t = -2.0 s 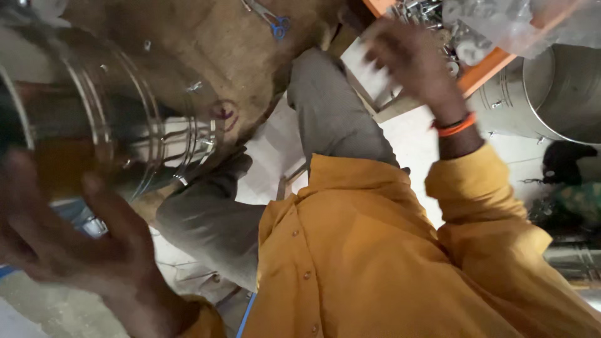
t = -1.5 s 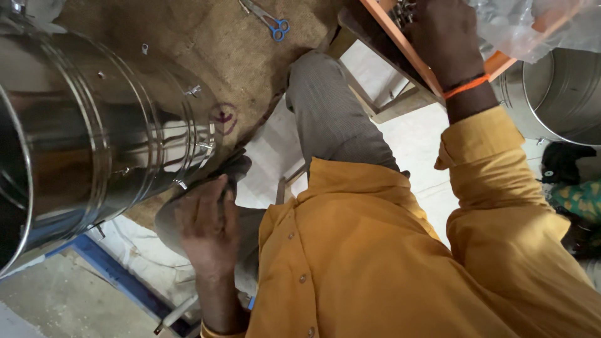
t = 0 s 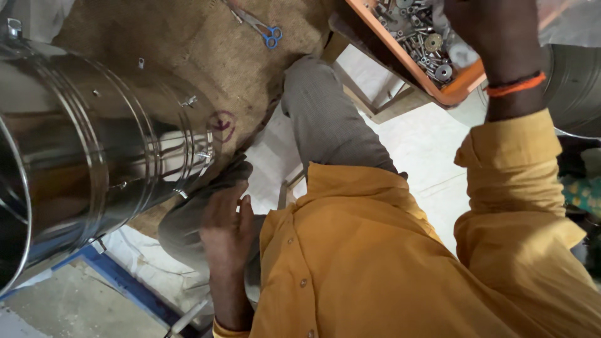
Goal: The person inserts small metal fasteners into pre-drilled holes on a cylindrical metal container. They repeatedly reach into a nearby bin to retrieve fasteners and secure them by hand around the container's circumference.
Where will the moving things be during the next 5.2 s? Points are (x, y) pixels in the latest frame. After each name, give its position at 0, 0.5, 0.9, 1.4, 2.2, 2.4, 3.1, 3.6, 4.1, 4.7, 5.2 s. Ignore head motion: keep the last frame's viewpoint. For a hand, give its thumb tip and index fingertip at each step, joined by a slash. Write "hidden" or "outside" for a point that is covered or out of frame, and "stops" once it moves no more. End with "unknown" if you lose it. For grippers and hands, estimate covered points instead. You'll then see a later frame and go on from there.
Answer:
small metal bolt: hidden hidden hidden hidden hidden hidden (265, 130) (249, 168) (261, 169) (270, 168) (278, 173)
left hand: (244, 197)/(243, 185) (250, 195)/(249, 183) (256, 196)/(256, 184) (255, 198)/(254, 186) (262, 180)/(259, 177) (257, 178)/(254, 171) (250, 177)/(250, 175) (251, 172)/(254, 173) (252, 175)/(248, 171) (265, 173)/(261, 162) (277, 178)/(273, 170)

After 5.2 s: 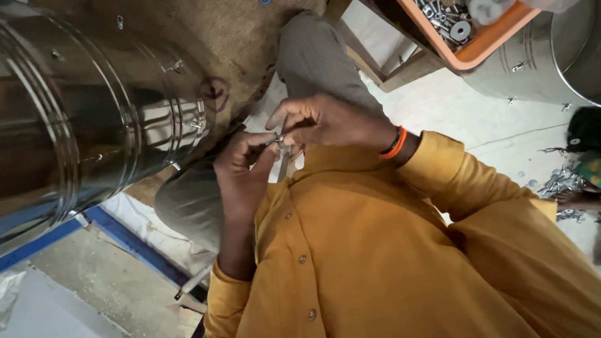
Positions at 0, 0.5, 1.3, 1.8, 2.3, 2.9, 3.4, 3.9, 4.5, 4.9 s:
small metal bolt: (276, 140) (270, 147) (236, 164) (215, 167) (194, 191) (226, 170) (126, 104) outside (28, 39) (197, 25)
left hand: (274, 145)/(270, 137) (264, 154)/(264, 147) (251, 158)/(254, 156) (237, 151)/(243, 160) (233, 149)/(245, 157) (245, 153)/(246, 156) (228, 175)/(231, 166) (229, 190)/(233, 176) (226, 197)/(230, 181) (206, 207)/(216, 200)
right hand: (290, 141)/(273, 127) outside outside (343, 4)/outside (236, 191)/(229, 185) (266, 139)/(262, 137) (191, 82)/(189, 77) (99, 33)/(92, 25) (119, 14)/(112, 7) (221, 7)/outside

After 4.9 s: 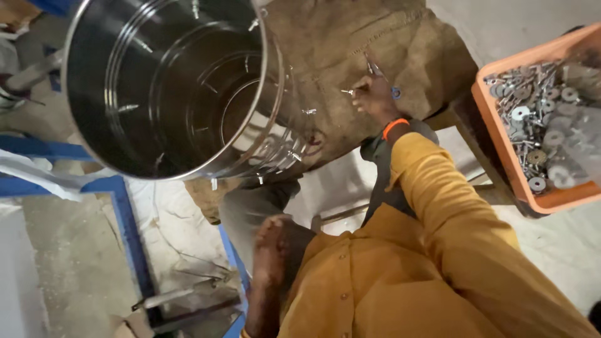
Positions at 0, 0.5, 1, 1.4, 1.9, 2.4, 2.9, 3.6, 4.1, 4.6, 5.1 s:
steel cylindrical container: (183, 86) (183, 86) (181, 80) (198, 88) (189, 89) (162, 97) (171, 102) (170, 95) (165, 94) (166, 97) (162, 106)
blue-handled scissors: (379, 75) (394, 69) (384, 74) (367, 117) (334, 99) (294, 98) (309, 109) (314, 100) (308, 96) (313, 90) (302, 90)
left hand: (276, 220)/(285, 218) (158, 182)/(163, 178) (250, 110)/(231, 139) (260, 124)/(233, 151) (262, 123)/(229, 156) (249, 132)/(229, 154) (254, 132)/(237, 148) (254, 121)/(238, 133) (257, 126)/(241, 138) (248, 114)/(233, 134) (245, 121)/(231, 144)
right hand: (358, 85)/(359, 75) (376, 87)/(374, 72) (380, 84)/(373, 69) (366, 125)/(362, 109) (341, 112)/(334, 94) (327, 102)/(323, 98) (324, 108)/(323, 111) (326, 106)/(329, 97) (341, 93)/(328, 78) (322, 100)/(330, 85) (320, 90)/(321, 94)

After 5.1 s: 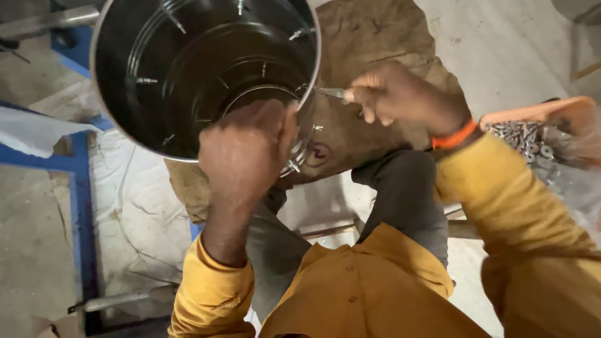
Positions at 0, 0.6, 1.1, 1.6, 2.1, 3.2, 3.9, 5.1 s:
steel cylindrical container: (208, 80) (298, 86) (291, 90) (276, 72) (256, 76) (213, 71) (216, 73) (235, 71)
blue-handled scissors: (340, 94) (352, 112) (361, 126) (411, 104) (414, 100) stops
small metal bolt: (370, 110) (370, 110) (370, 110) (370, 110) (367, 111) (341, 100) (322, 88) (337, 93)
left hand: (290, 108)/(271, 127) (260, 111)/(258, 121) (260, 111)/(243, 137) (268, 90)/(253, 123) (252, 68)/(275, 63) (271, 78)/(293, 68) (288, 86)/(306, 80) (313, 85)/(323, 81)
right hand: (353, 99)/(351, 104) (353, 106)/(349, 89) (354, 109)/(339, 106) (408, 117)/(410, 102) (371, 119)/(370, 102) (350, 109)/(351, 97) (334, 90)/(331, 83) (335, 89)/(330, 90)

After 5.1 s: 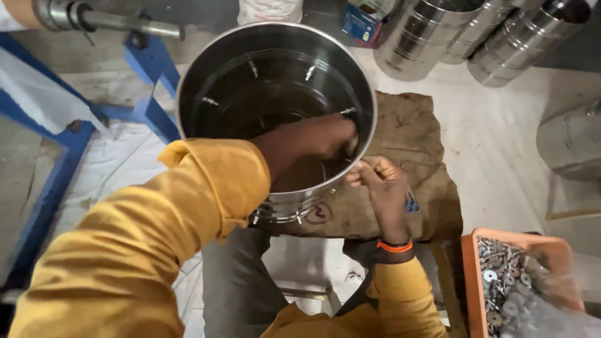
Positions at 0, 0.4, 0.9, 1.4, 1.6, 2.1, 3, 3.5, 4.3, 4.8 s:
small metal bolt: (358, 166) (361, 166) (386, 168) (394, 171) (392, 161) (370, 158) (356, 159) stops
left hand: (340, 153)/(350, 152) (339, 160)/(346, 156) (340, 167)/(352, 162) (334, 161)/(343, 153) (335, 162)/(343, 154) (341, 156)/(347, 152) (337, 150)/(343, 145) stops
right hand: (359, 163)/(355, 162) (355, 169)/(354, 163) (360, 161)/(358, 171) (359, 169)/(349, 168) (360, 159)/(355, 176) (358, 154)/(356, 179) (357, 154)/(356, 177) (358, 154)/(355, 176) (355, 156)/(354, 172) (361, 166)/(366, 162)

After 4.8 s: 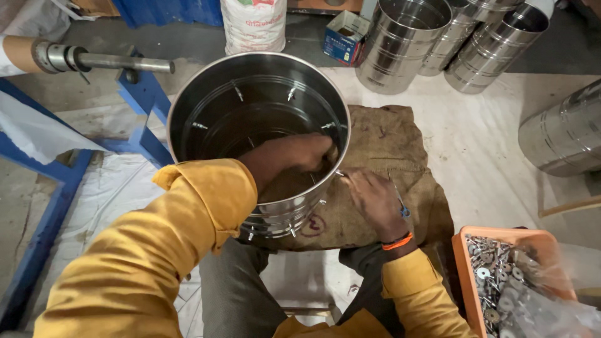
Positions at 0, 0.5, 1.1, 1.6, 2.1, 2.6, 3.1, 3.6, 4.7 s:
steel cylindrical container: (259, 143) (257, 143) (254, 134) (250, 144) (237, 143) (230, 149) (235, 143) (233, 149) (249, 143)
small metal bolt: (340, 174) (339, 175) (334, 171) (334, 172) (333, 174) (328, 174) (328, 170) stops
left hand: (321, 168)/(333, 164) (321, 168)/(333, 164) (320, 167)/(329, 162) (319, 166)/(327, 159) (311, 170)/(328, 162) (310, 170)/(323, 159) (307, 163)/(321, 155) (310, 167)/(320, 157) (319, 170)/(316, 159)
right hand: (346, 181)/(351, 177) (343, 180)/(347, 175) (336, 180)/(339, 171) (335, 171)/(333, 180) (340, 180)/(341, 175) (331, 177)/(341, 182) (332, 166)/(328, 178) (333, 165)/(333, 181) (338, 169)/(326, 175)

